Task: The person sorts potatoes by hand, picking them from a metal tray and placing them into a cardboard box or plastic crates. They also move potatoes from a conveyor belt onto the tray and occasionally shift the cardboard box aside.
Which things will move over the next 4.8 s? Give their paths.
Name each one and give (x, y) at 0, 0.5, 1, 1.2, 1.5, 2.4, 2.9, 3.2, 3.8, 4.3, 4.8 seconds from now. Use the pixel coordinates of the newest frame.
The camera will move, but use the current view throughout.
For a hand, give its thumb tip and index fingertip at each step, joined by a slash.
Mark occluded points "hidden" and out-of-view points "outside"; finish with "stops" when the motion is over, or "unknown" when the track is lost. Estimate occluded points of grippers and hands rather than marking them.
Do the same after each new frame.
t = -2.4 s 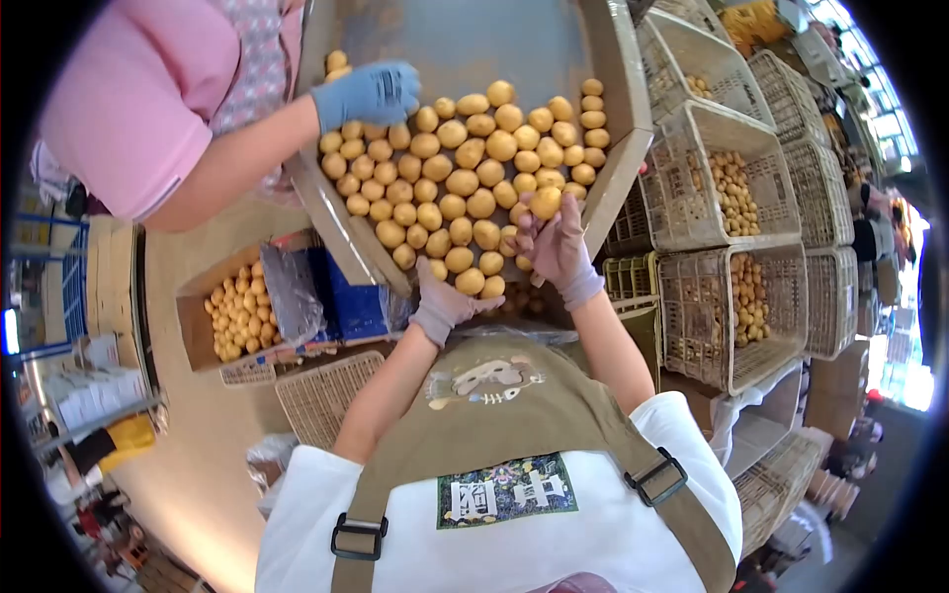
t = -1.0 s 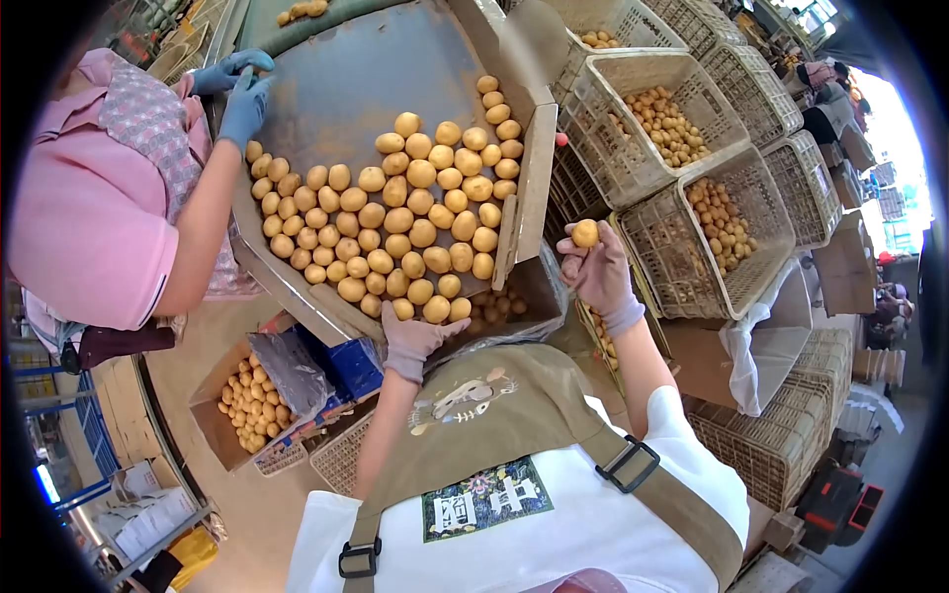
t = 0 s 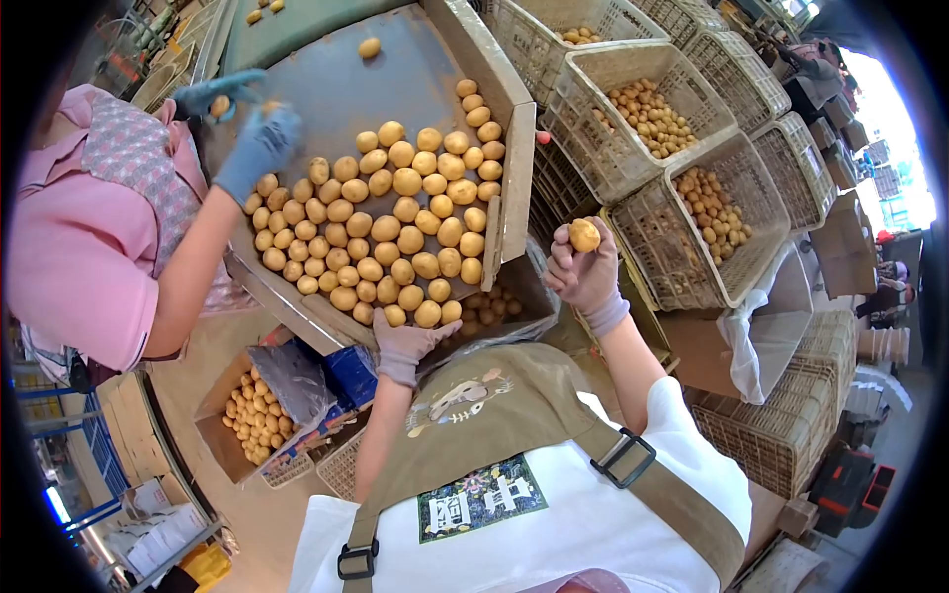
yellow potato: hidden hidden hidden hidden hidden hidden (411, 206) (418, 215) (772, 328) hidden hidden
left hand: (380, 295)/(415, 275) (380, 293)/(417, 276) (376, 300)/(406, 280) (394, 311)/(416, 295) (369, 319)/(395, 295) (362, 317)/(398, 298) (350, 314)/(402, 292) (350, 309)/(398, 286) (360, 302)/(410, 287) (359, 311)/(402, 292) (364, 311)/(392, 289)
right hand: (596, 219)/(562, 234) (595, 211)/(583, 188) (516, 235)/(503, 209) (455, 295)/(444, 274) (413, 270)/(400, 241) (418, 255)/(407, 229) (421, 223)/(403, 202) (411, 233)/(408, 198) (750, 275)/(742, 264) (441, 293)/(430, 265) (435, 319)/(409, 291)

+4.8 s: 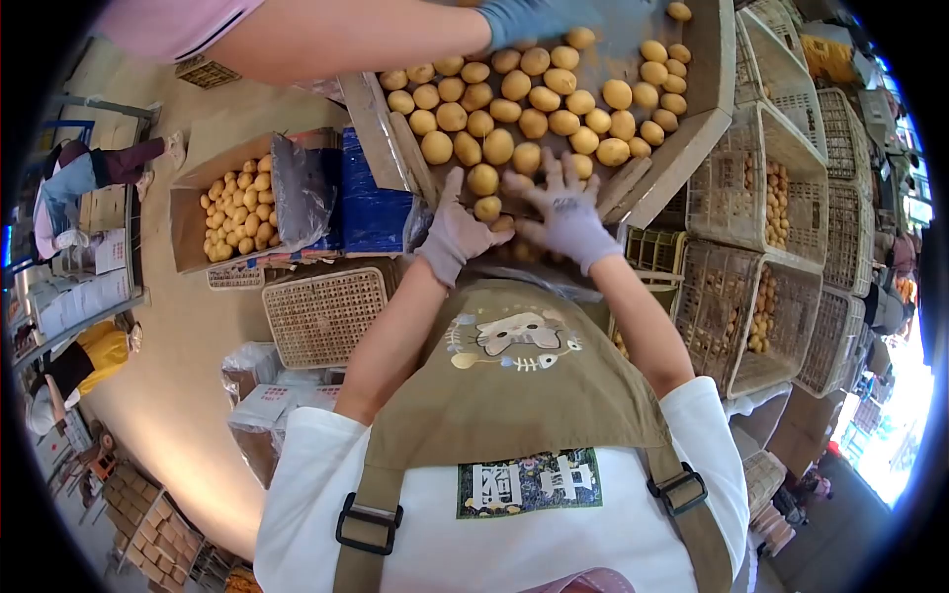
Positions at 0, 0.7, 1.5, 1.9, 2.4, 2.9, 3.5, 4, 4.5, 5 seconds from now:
yellow potato: hidden hidden hidden hidden (457, 148) (588, 166) (697, 171) (753, 436) hidden hidden
left hand: (451, 168)/(490, 165) (439, 165)/(492, 169) (462, 159)/(505, 162) (451, 176)/(490, 171) (444, 161)/(493, 166) (450, 159)/(506, 163) (473, 160)/(507, 165) (490, 171)/(509, 162) (457, 164)/(500, 167) (448, 171)/(495, 172)
right hand: (520, 225)/(512, 180) (495, 180)/(488, 150) (735, 216)/(737, 199) (434, 168)/(432, 153) (452, 166)/(457, 128) (602, 162)/(598, 143) (681, 202)/(707, 119) (755, 422)/(753, 419) (592, 219)/(597, 188) (525, 200)/(533, 152)

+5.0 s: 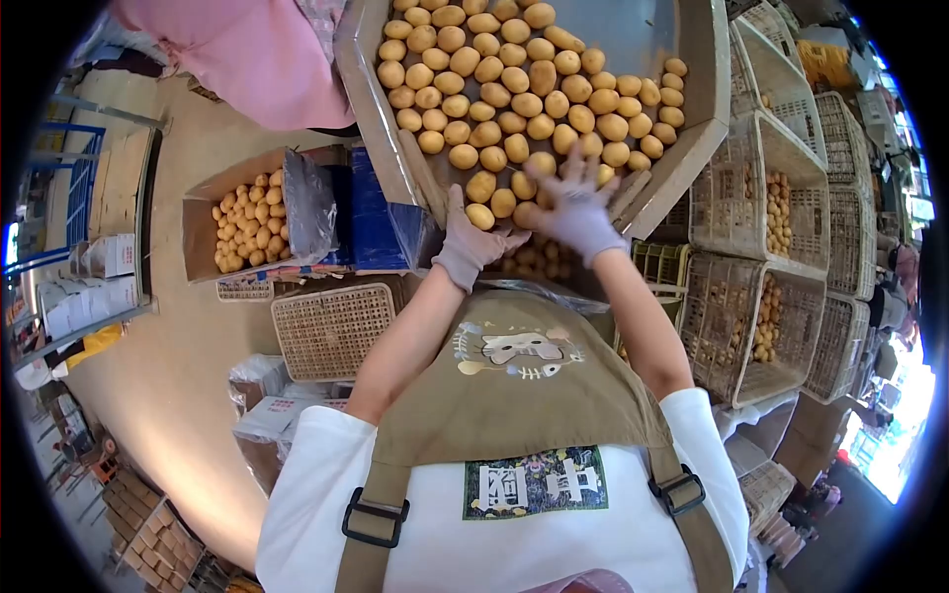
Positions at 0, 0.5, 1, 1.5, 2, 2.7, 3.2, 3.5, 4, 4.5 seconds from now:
yellow potato: hidden hidden hidden hidden hidden (583, 131) (773, 373) hidden hidden hidden
right hand: (529, 213)/(535, 166) (538, 217)/(535, 186) (543, 105)/(548, 77) (601, 230)/(596, 196) (549, 227)/(547, 196) (575, 147)/(581, 123) (775, 383)/(778, 366) (760, 294)/(763, 278) (525, 194)/(530, 156) (486, 130)/(480, 110)

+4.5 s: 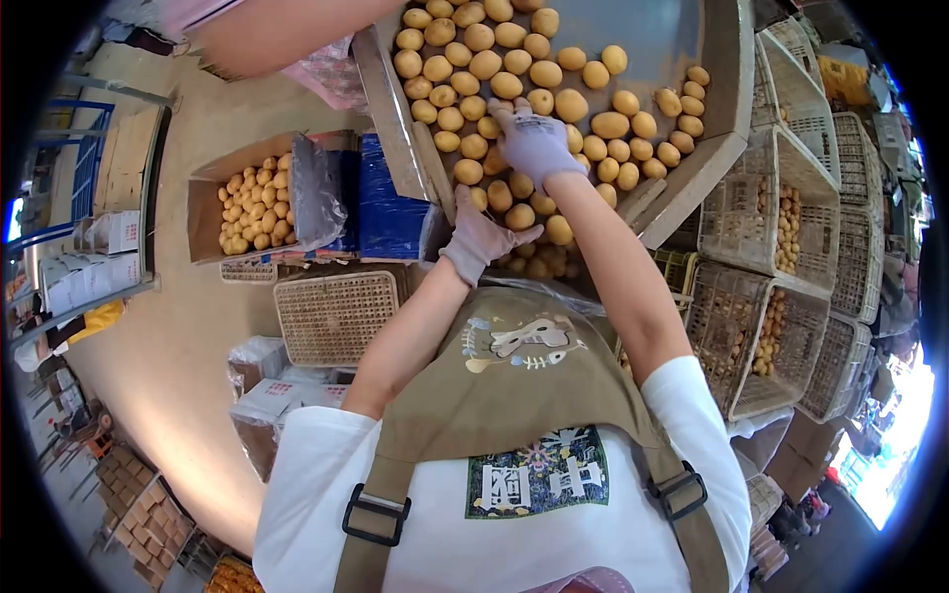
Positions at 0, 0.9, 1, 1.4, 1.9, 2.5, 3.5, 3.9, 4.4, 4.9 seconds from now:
yellow potato: (501, 111) (587, 178) (601, 188) hidden hidden hidden hidden hidden hidden hidden
left hand: (464, 178)/(504, 180) (468, 171)/(522, 173) (469, 169)/(523, 172) (470, 174)/(517, 172) (481, 194)/(509, 193) (460, 178)/(516, 177) (463, 179)/(522, 179) (459, 181)/(517, 183) (480, 196)/(493, 185) (470, 182)/(525, 219)
right hand: (503, 128)/(497, 107) (586, 194)/(585, 152) (594, 190)/(594, 163) (661, 341)/(666, 334) (564, 214)/(569, 205) (553, 232)/(551, 212) (667, 288)/(675, 269) (614, 149)/(622, 130) (606, 164)/(616, 138) (642, 172)/(641, 137)

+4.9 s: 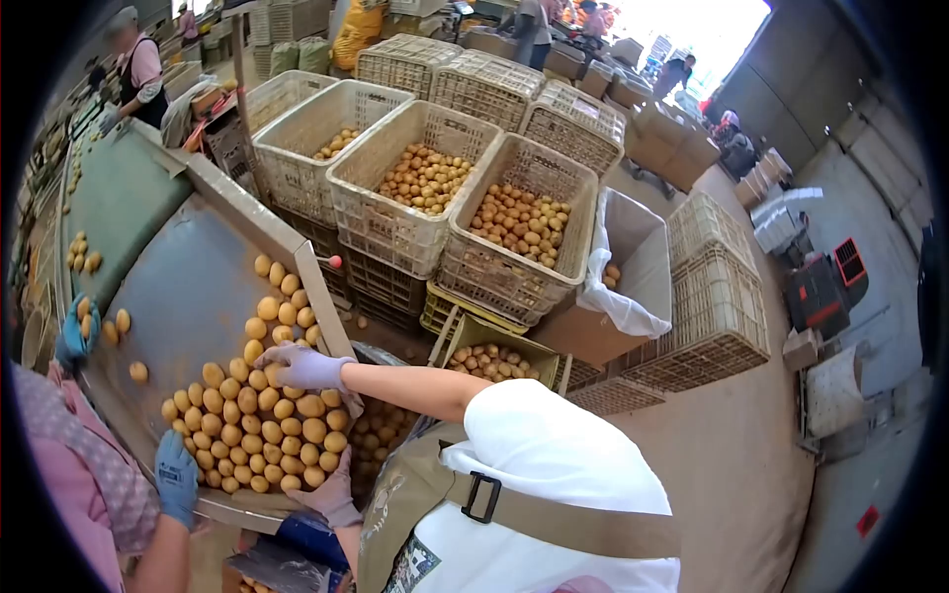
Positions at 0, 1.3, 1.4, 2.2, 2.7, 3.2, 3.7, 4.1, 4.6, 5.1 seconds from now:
yellow potato: hidden (285, 408) (263, 251) hidden hidden hidden hidden hidden hidden hidden
oblong yellow potato: hidden hidden (310, 406) (310, 406) (310, 406) (310, 406) (310, 406) (310, 406) (309, 406) (294, 416)
left hand: (287, 481)/(331, 449) (281, 488)/(296, 444) stops
right hand: (282, 381)/(263, 367) (291, 414)/(264, 397) (271, 279)/(270, 249) (240, 268)/(257, 194) (299, 202)/(284, 172) (288, 423)/(273, 410) (264, 258)/(282, 184) (285, 375)/(257, 367) (321, 411)/(306, 404) (296, 429)/(271, 400)

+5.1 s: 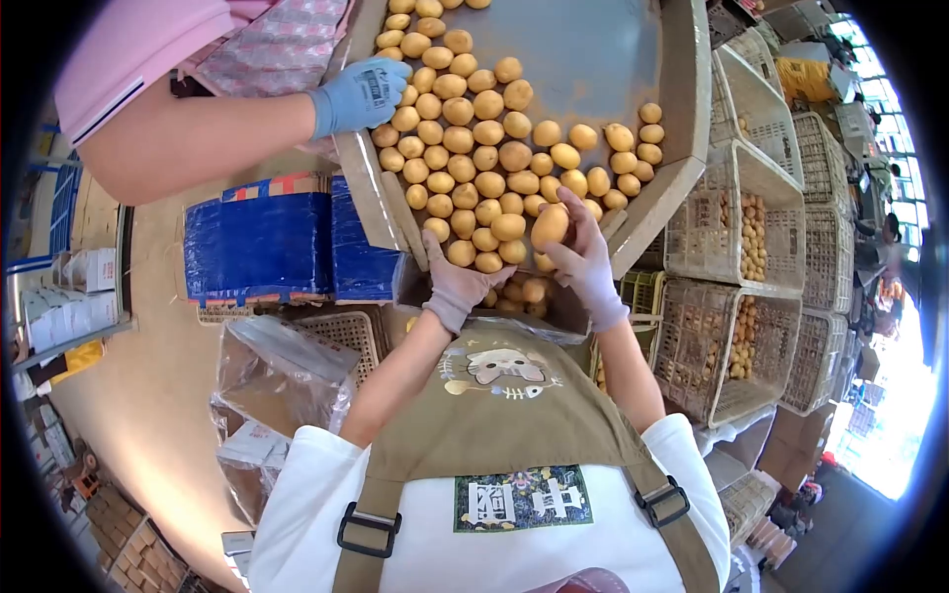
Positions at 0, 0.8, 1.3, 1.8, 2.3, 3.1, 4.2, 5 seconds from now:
oblong yellow potato: (550, 227) (787, 190) (737, 240) (730, 276) (733, 480) hidden hidden hidden
pale yellow potato: (565, 156) (565, 156) (565, 156) (565, 156) (565, 156) (565, 156) (565, 156) (566, 101)
right hand: (550, 243)/(559, 193) (797, 203)/(791, 171) (765, 235)/(757, 210) (758, 284)/(750, 257) (756, 454)/(758, 435) (538, 212)/(530, 188) (510, 137)/(512, 113) (566, 112)/(557, 87)

